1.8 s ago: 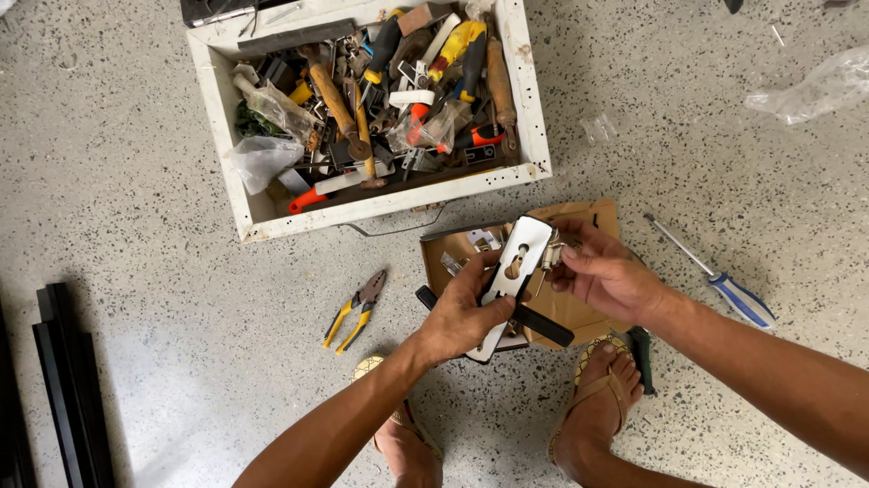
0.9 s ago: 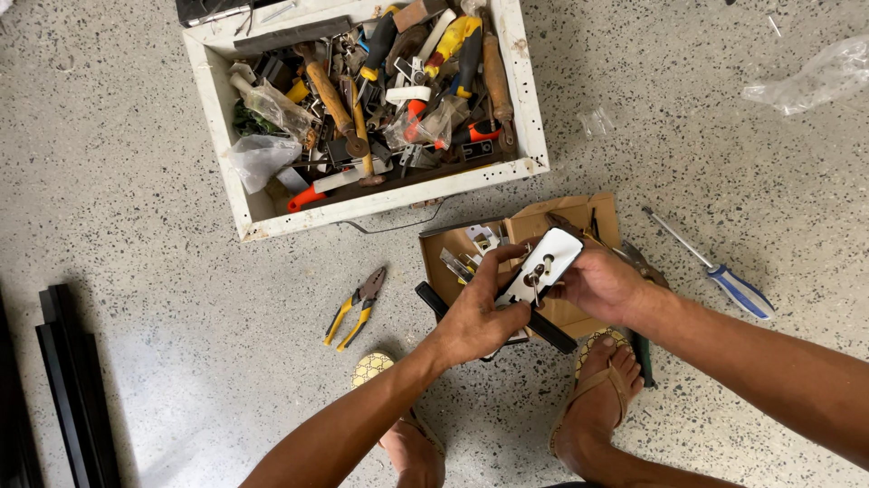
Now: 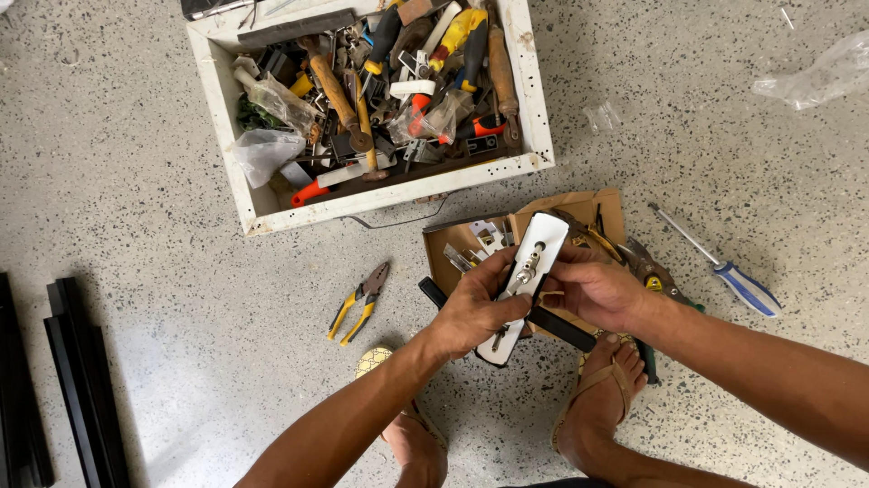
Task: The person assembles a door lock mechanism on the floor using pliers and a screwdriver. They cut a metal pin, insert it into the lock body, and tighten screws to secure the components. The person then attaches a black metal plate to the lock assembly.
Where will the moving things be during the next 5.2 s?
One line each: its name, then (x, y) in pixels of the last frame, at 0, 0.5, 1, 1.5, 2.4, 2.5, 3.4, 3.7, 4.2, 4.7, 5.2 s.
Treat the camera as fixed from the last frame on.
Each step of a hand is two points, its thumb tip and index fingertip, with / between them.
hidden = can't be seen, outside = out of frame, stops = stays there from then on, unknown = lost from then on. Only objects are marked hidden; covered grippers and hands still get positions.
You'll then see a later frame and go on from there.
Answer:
black door handle plate with white back and keyhole: (521, 287) (531, 284) (525, 295) (504, 278) (505, 310) (503, 309) (489, 311) (488, 312) (533, 318) (517, 276) (516, 298)
lock cylinder with keys: (528, 271) (538, 282) (533, 290) (498, 262) (513, 295) (512, 295) (522, 314) (525, 324) (532, 290) (520, 280) (529, 279)
left hand: (531, 304)/(534, 253) (524, 314)/(537, 267) (523, 304)/(531, 265) (501, 296)/(519, 275) (493, 326)/(486, 323) (491, 328)/(481, 330) (491, 354)/(481, 368) (476, 348)/(482, 360) (510, 321)/(529, 298) (498, 277)/(501, 266) (517, 286)/(522, 261)
right hand: (550, 263)/(535, 257) (574, 248)/(551, 238) (578, 248)/(564, 249) (580, 310)/(575, 296) (580, 372)/(583, 346) (580, 371)/(582, 347) (535, 339)/(520, 308) (541, 348)/(530, 317) (552, 301)/(529, 292) (597, 257)/(570, 269) (572, 236)/(548, 220)

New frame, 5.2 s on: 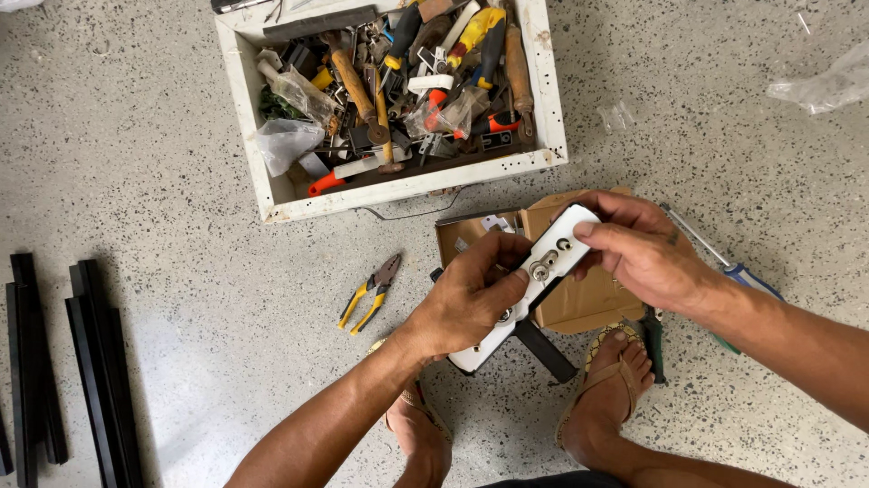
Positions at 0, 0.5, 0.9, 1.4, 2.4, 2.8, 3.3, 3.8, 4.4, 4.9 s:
black door handle plate with white back and keyhole: (527, 287) (533, 286) (507, 281) (490, 303) (487, 311) (490, 328) (491, 334) (485, 333) (469, 343) (468, 345)
lock cylinder with keys: (540, 268) (548, 268) (521, 260) (507, 278) (497, 293) (508, 302) (508, 309) (507, 315) hidden hidden
small metal screw: hidden hidden hidden hidden (563, 285) (502, 293) hidden hidden hidden hidden
left hand: (529, 274)/(535, 252) (535, 281)/(540, 234) (497, 283)/(504, 242) (483, 292)/(490, 260) (481, 306)/(489, 269) (494, 320)/(500, 273) (495, 323)/(502, 279) (489, 323)/(501, 279) (479, 335)/(497, 290) (475, 340)/(499, 301)
right hand: (584, 229)/(561, 213) (582, 225)/(561, 221) (551, 223)/(534, 217) (609, 204)/(597, 190) (569, 294)/(560, 279) (533, 316)/(496, 289) (530, 307)/(477, 291) (516, 316)/(478, 294) (503, 323)/(473, 306) (499, 330)/(466, 308)

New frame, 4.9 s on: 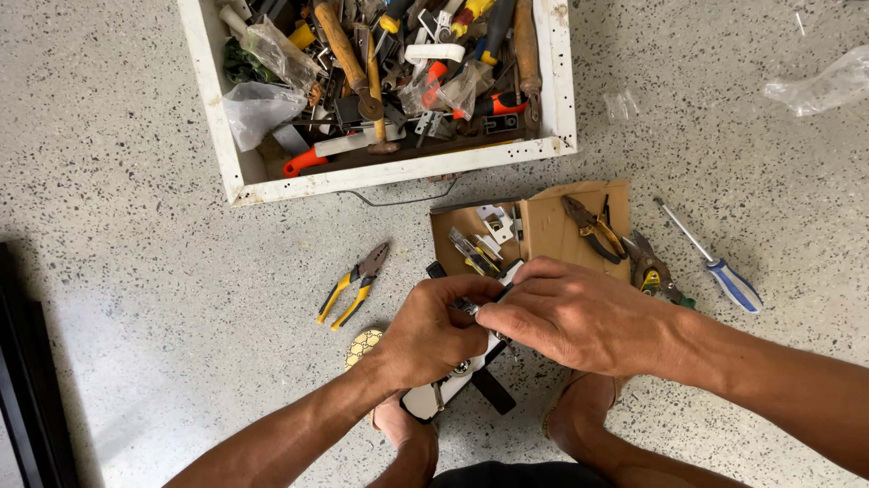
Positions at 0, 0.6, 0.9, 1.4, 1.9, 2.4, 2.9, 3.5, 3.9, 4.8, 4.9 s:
black door handle plate with white back and keyhole: (470, 346) (466, 344) (466, 345) (462, 346) (460, 349) (456, 339) (455, 328) (458, 303) (458, 289) (486, 280) (485, 279)
lock cylinder with keys: hidden (496, 336) (497, 337) (494, 341) (490, 344) (473, 316) (469, 302) (473, 278) (469, 265) (498, 258) (498, 257)
small metal screw: hidden hidden hidden hidden hidden hidden hidden hidden (580, 253) (519, 249) (518, 249)
left hand: (479, 341)/(502, 298) (478, 343)/(500, 300) (479, 344)/(501, 299) (474, 348)/(501, 309) (469, 350)/(494, 309) (458, 331)/(470, 293) (456, 319)/(463, 280) (458, 301)/(462, 257) (456, 281)/(455, 241) (483, 268)/(481, 229) (483, 268)/(481, 230)
right hand: (512, 333)/(479, 311) (508, 334)/(490, 324) (512, 343)/(496, 329) (508, 337)/(489, 328) (505, 342)/(496, 330) (626, 240)/(624, 229) (605, 275)/(601, 261) (601, 277)/(605, 265) (582, 260)/(579, 252) (523, 261)/(525, 259) (525, 259)/(528, 257)

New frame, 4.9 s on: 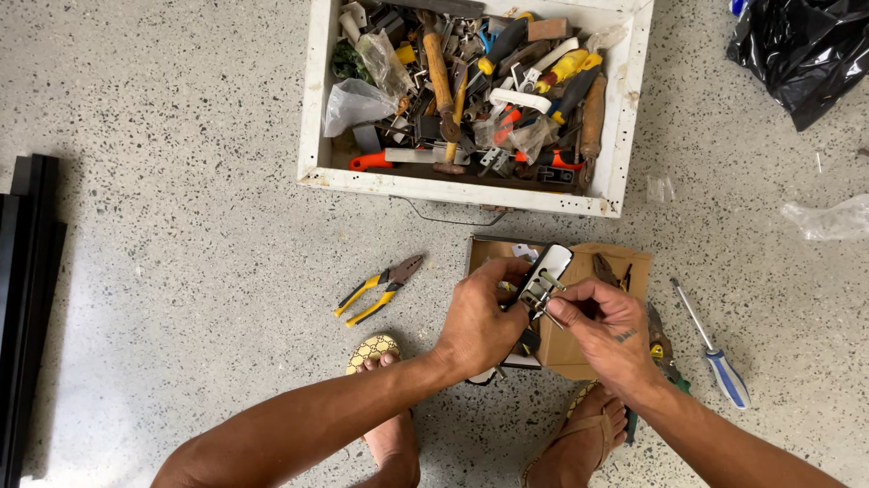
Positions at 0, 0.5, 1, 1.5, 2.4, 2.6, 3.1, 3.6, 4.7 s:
black door handle plate with white back and keyhole: (519, 313) (525, 311) (517, 328) (477, 327) (458, 295) (461, 294) (465, 294) stops
lock cylinder with keys: (535, 296) (540, 295) (534, 304) (492, 303) (471, 271) (475, 269) (480, 269) stops
blue and white screwdriver: (713, 352) (713, 352) (713, 352) (717, 357) (691, 298) (667, 309) (644, 309) (645, 313) (647, 317)
left hand: (520, 302)/(524, 267) (527, 302)/(528, 269) (517, 318)/(521, 283) (479, 317)/(485, 279) (460, 285)/(462, 250) (465, 285)/(463, 247) (469, 282)/(468, 246) (473, 285)/(473, 248) (473, 287)/(474, 250)
right hand: (554, 305)/(556, 304) (556, 305)/(556, 305) (576, 313)/(568, 310) (695, 378)/(731, 353) (763, 341)/(793, 305) (744, 350)/(767, 325) (721, 348)/(738, 315) (723, 354)/(738, 325) (723, 357)/(737, 331)

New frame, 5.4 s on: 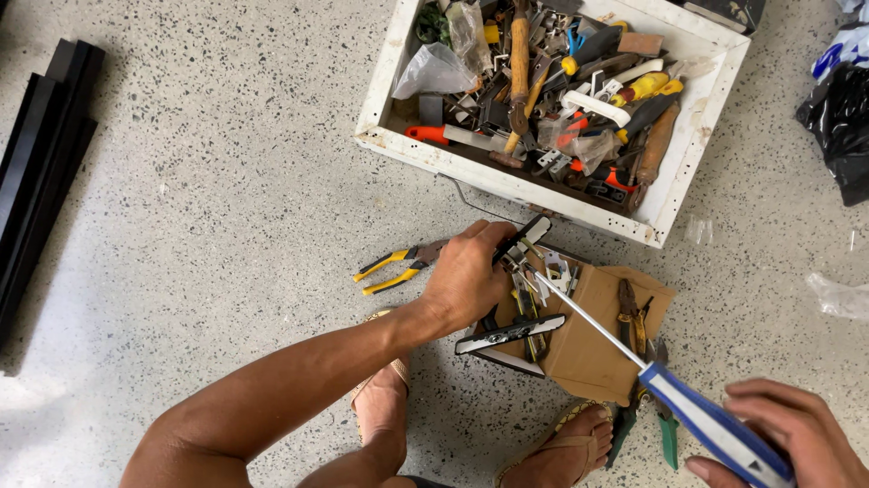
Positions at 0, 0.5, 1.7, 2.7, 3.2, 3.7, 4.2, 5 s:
black door handle plate with white back and keyhole: (505, 247) (498, 212) (513, 202) (485, 199) (477, 201) (477, 202) (462, 187) (489, 263)
lock cylinder with keys: (513, 258) (503, 223) (517, 219) (485, 214) (479, 213) (480, 214) (463, 196) (495, 227)
blue and white screwdriver: (652, 374) (605, 357) (569, 373) (545, 376) (540, 387) (530, 393) (573, 386) (744, 366)
left hand: (500, 264)/(513, 230) (475, 237)/(500, 192) (488, 226)/(517, 184) (468, 217)/(496, 184) (460, 219)/(486, 186) (459, 220)/(487, 191) (448, 204)/(469, 164) (493, 243)/(518, 202)
right hand: (709, 430)/(724, 388) (624, 424)/(647, 381) (578, 403)/(583, 372) (522, 424)/(543, 354) (534, 431)/(527, 380) (539, 418)/(520, 391) (587, 437)/(570, 380) (648, 350)/(671, 319)

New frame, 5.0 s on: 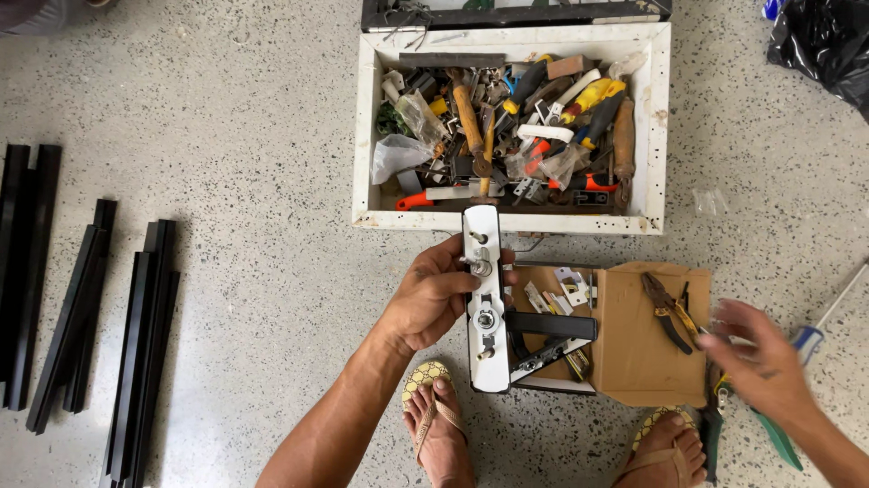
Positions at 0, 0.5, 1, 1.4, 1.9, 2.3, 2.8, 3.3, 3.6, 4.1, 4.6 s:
black door handle plate with white back and keyhole: (485, 298) (509, 343) (602, 448) (702, 413) (686, 378) (664, 357) (588, 349) (584, 332) (579, 326) (580, 320) (559, 327)
lock cylinder with keys: (481, 266) (495, 309) (593, 381) (673, 440) (663, 396) (642, 372) (582, 374) (582, 354) (577, 348) (569, 348) (548, 356)
black door handle plate with white back and thumb turn: (546, 357) (546, 357) (546, 357) (566, 349) (566, 356) (547, 325) (547, 335) (529, 296) (521, 285) (460, 293) (457, 302)
left hand: (481, 281)/(497, 237) (498, 323)/(520, 300) (572, 431)/(586, 448) (552, 393)/(566, 362) (546, 378)/(567, 344) (560, 343)/(551, 300) (546, 322)/(541, 296) (501, 325)/(530, 269) (500, 307)/(507, 256) (458, 268)/(473, 245) (445, 259)/(485, 252)
right hand: (701, 339)/(720, 300) (547, 403)/(559, 313) (608, 480)/(599, 415) (773, 405)/(690, 389) (717, 378)/(670, 352) (688, 354)/(652, 333) (604, 344)/(574, 331) (607, 319)/(566, 307) (604, 319)/(553, 306) (605, 326)/(557, 295) (586, 338)/(541, 301)

